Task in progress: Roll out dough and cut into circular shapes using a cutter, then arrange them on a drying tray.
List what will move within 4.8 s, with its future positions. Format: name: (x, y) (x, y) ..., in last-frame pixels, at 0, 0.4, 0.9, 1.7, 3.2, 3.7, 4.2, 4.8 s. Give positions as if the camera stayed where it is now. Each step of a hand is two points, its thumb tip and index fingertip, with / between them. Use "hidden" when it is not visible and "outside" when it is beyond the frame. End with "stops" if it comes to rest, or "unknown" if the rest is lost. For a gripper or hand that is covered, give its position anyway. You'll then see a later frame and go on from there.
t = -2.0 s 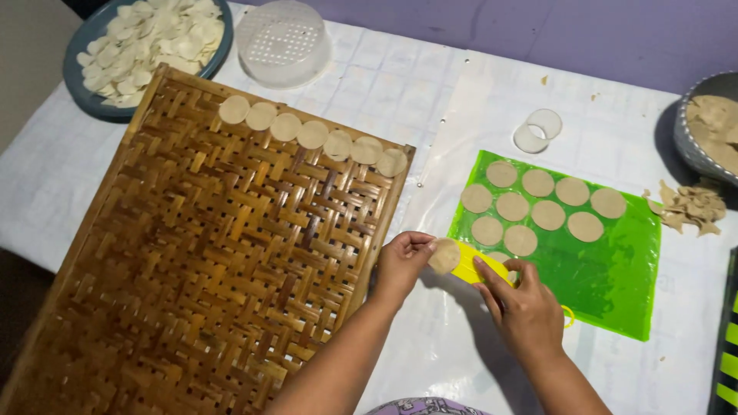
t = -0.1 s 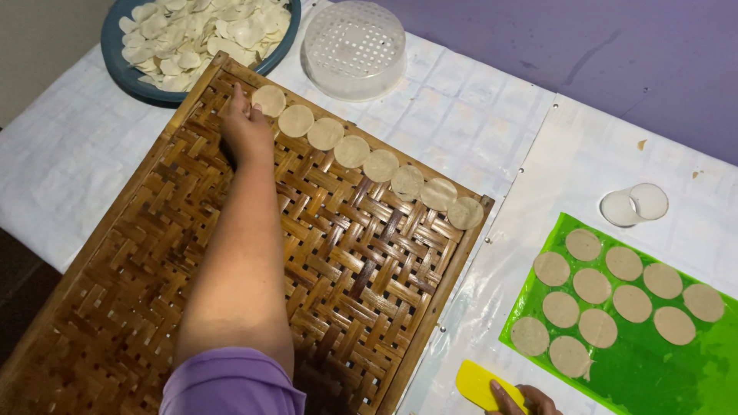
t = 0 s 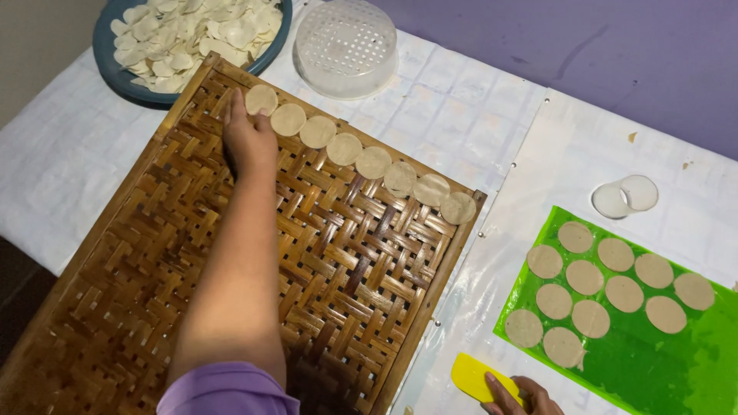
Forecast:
yellow plastic spatula: (491, 386) (494, 392) (668, 366) (726, 325) hidden hidden hidden (690, 377)
round dough disc: (694, 290) (694, 290) (694, 290) (697, 291) (234, 103) (242, 76) (231, 89) (231, 89)
left hand: (266, 112)/(240, 89) (453, 312)/(429, 256) (406, 325)/(437, 278) (442, 326)/(433, 284) (227, 97)/(224, 90) (227, 73)/(226, 68) (261, 110)/(238, 91) (496, 357)/(495, 323)
right hand: (485, 400)/(491, 379) (487, 412)/(492, 383) (651, 385)/(669, 367) (707, 335)/(724, 324) unknown

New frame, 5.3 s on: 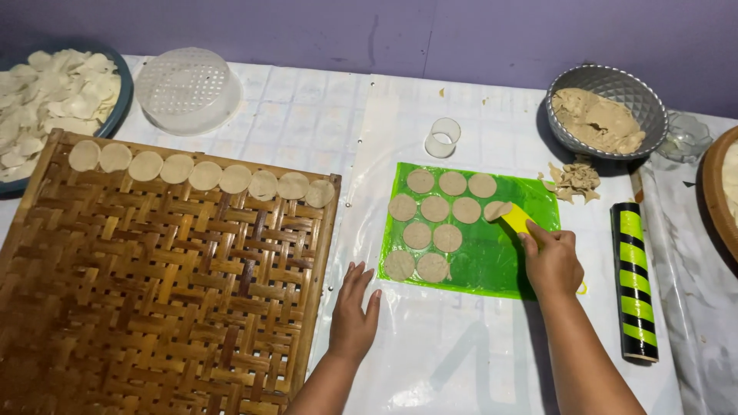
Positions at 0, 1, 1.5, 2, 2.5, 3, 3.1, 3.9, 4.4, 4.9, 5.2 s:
yellow plastic spatula: (522, 224) (401, 306) (396, 313) (391, 320) (385, 329) (513, 222) (506, 212) (431, 237) (400, 260) (407, 264) (465, 242)
round dough disc: (497, 211) (199, 220) (45, 131) (58, 132) (39, 146) stops
round dough disc: (482, 184) (482, 184) (482, 184) (482, 184) (482, 184) (482, 184) (482, 184) (398, 229) (319, 232) (293, 206) (289, 209)
left hand: (378, 291)/(371, 270) (194, 221)/(196, 222) (30, 126)/(30, 125) (40, 129)/(36, 128) (184, 178)/(143, 163) (393, 308)/(378, 273) (393, 311)/(380, 277) (354, 247)/(376, 249) (318, 234)/(317, 232) (284, 205)/(281, 202) (283, 205)/(268, 194)
right hand: (523, 240)/(530, 228) (409, 319)/(406, 299) unknown

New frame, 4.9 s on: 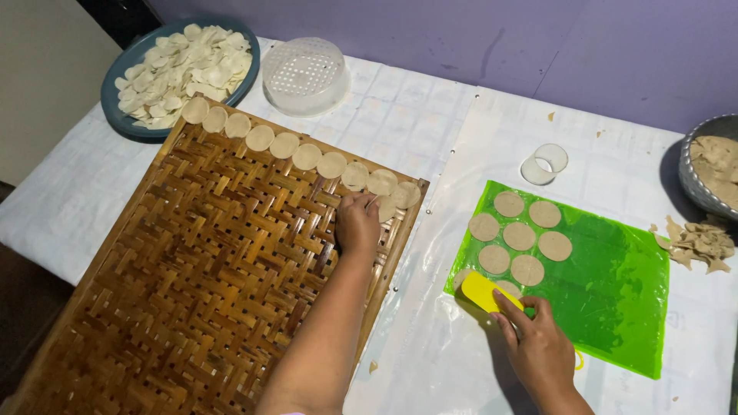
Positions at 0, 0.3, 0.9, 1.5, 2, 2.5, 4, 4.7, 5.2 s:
yellow plastic spatula: (494, 297) (564, 291) (587, 271) (496, 296) (507, 293) (523, 286) (482, 264) (509, 273) (581, 273)
round dough disc: (555, 246) (555, 246) (555, 250) (455, 276) (366, 211) (353, 200) stops
round dough disc: (544, 213) (544, 213) (544, 213) (544, 213) (544, 213) (544, 213) (411, 237) (327, 187) (327, 188)
left hand: (378, 205)/(375, 202) (378, 206)/(366, 191) (421, 240)/(413, 224) (448, 265)/(450, 263) (364, 208)/(363, 203) (351, 199)/(345, 190) (407, 232)/(408, 230) (318, 180)/(319, 179) (310, 188)/(307, 181)
right hand: (496, 317)/(498, 295) (559, 313)/(567, 293) (581, 288)/(590, 274) (499, 317)/(498, 294) (507, 314)/(511, 292) (524, 307)/(530, 286) (483, 286)/(485, 263) (510, 295)/(514, 274) (575, 285)/(582, 272)

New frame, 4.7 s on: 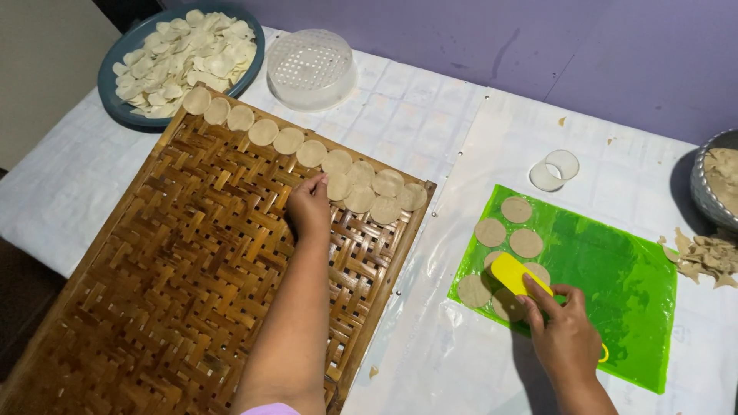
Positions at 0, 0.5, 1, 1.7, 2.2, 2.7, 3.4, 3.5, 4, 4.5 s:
yellow plastic spatula: (521, 280) (595, 281) (547, 258) (495, 278) (501, 282) (562, 256) (524, 234) (500, 247) (489, 259) (494, 264)
round dough disc: (526, 242) (526, 242) (515, 243) (363, 201) (313, 178) stops
round dough disc: (517, 209) (517, 209) (517, 209) (517, 209) (517, 209) (517, 209) (494, 218) (464, 235) (330, 193) (285, 166)
left hand: (327, 179)/(327, 177) (318, 187)/(315, 179) (402, 220)/(400, 207) (363, 201)/(363, 198) (302, 171)/(302, 171) (294, 175)/(288, 166) (432, 218)/(443, 222) (432, 220)/(450, 230) (338, 196)/(337, 191) (281, 161)/(279, 159)
right hand: (521, 302)/(526, 281) (588, 293)/(596, 280) (546, 277)/(547, 259) (494, 300)/(498, 279) (502, 301)/(506, 282) (553, 268)/(561, 257) (523, 253)/(527, 234) (504, 265)/(504, 244) (489, 277)/(493, 259) (496, 282)/(499, 264)

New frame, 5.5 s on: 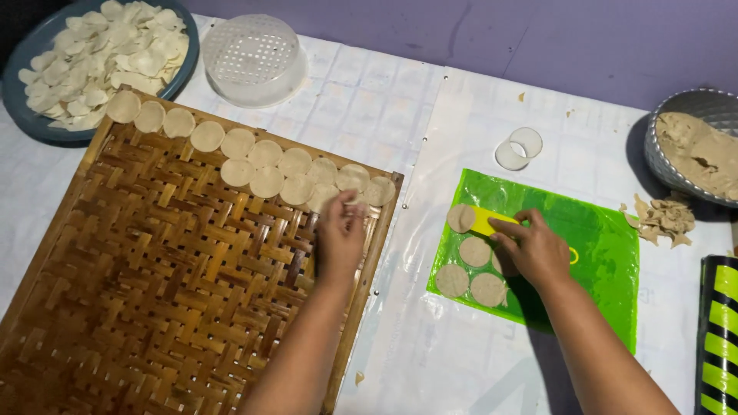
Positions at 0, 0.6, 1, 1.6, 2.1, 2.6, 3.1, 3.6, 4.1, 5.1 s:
yellow plastic spatula: (494, 224) (443, 254) (457, 252) (474, 258) (562, 286) (533, 272) (491, 285) (494, 280) (541, 276) (449, 282)
round dough disc: (461, 218) (373, 235) (236, 177) (212, 161) stops
round dough disc: (503, 262) (503, 262) (503, 262) (503, 262) (503, 262) (506, 255) (417, 265) (382, 216) (380, 215) (375, 214)
round dough disc: (475, 251) (475, 251) (475, 251) (475, 251) (475, 251) (475, 251) (475, 251) (475, 251) (475, 251) (393, 252)
left hand: (363, 205)/(357, 195) (364, 224)/(364, 223) (228, 173)/(228, 167) (196, 150)/(192, 145) (291, 206)/(283, 190) (420, 263)/(422, 250) (414, 260)/(415, 256) (378, 216)/(376, 207) (377, 214)/(361, 188) (388, 249)/(385, 244)
right hand: (496, 239)/(494, 227) (451, 274)/(445, 254) (461, 273)/(461, 254) (482, 280)/(482, 259) (559, 301)/(564, 286) (538, 293)/(541, 274) (495, 308)/(493, 287) (498, 303)/(500, 283) (539, 297)/(543, 278) (455, 306)/(451, 283)

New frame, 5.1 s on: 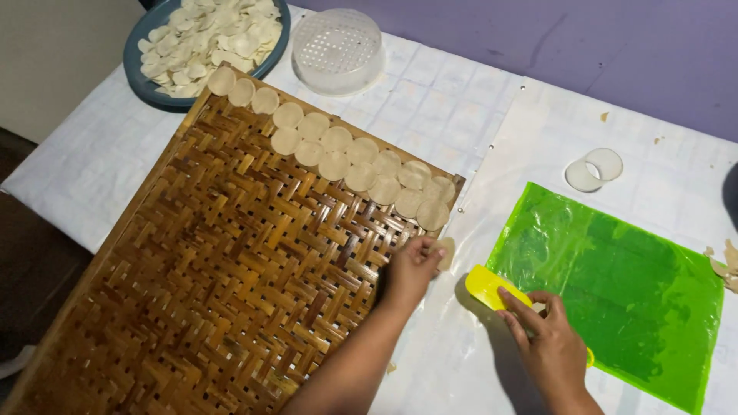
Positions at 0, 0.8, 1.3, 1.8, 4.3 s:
yellow plastic spatula: (499, 293) (474, 335) (470, 327) (602, 357) (489, 334)
round dough disc: (444, 254) (265, 123) (256, 127) stops
round dough disc: (535, 308) (535, 308) (535, 308) (535, 308) (228, 108)
left hand: (440, 250)/(436, 245) (257, 120)/(255, 118) (253, 122)/(245, 114) (382, 241)/(386, 225) (217, 110)/(207, 98)
right hand: (502, 319)/(501, 295) (472, 353)/(478, 332) (474, 347)/(477, 323) (601, 379)/(604, 357) (488, 355)/(494, 333)

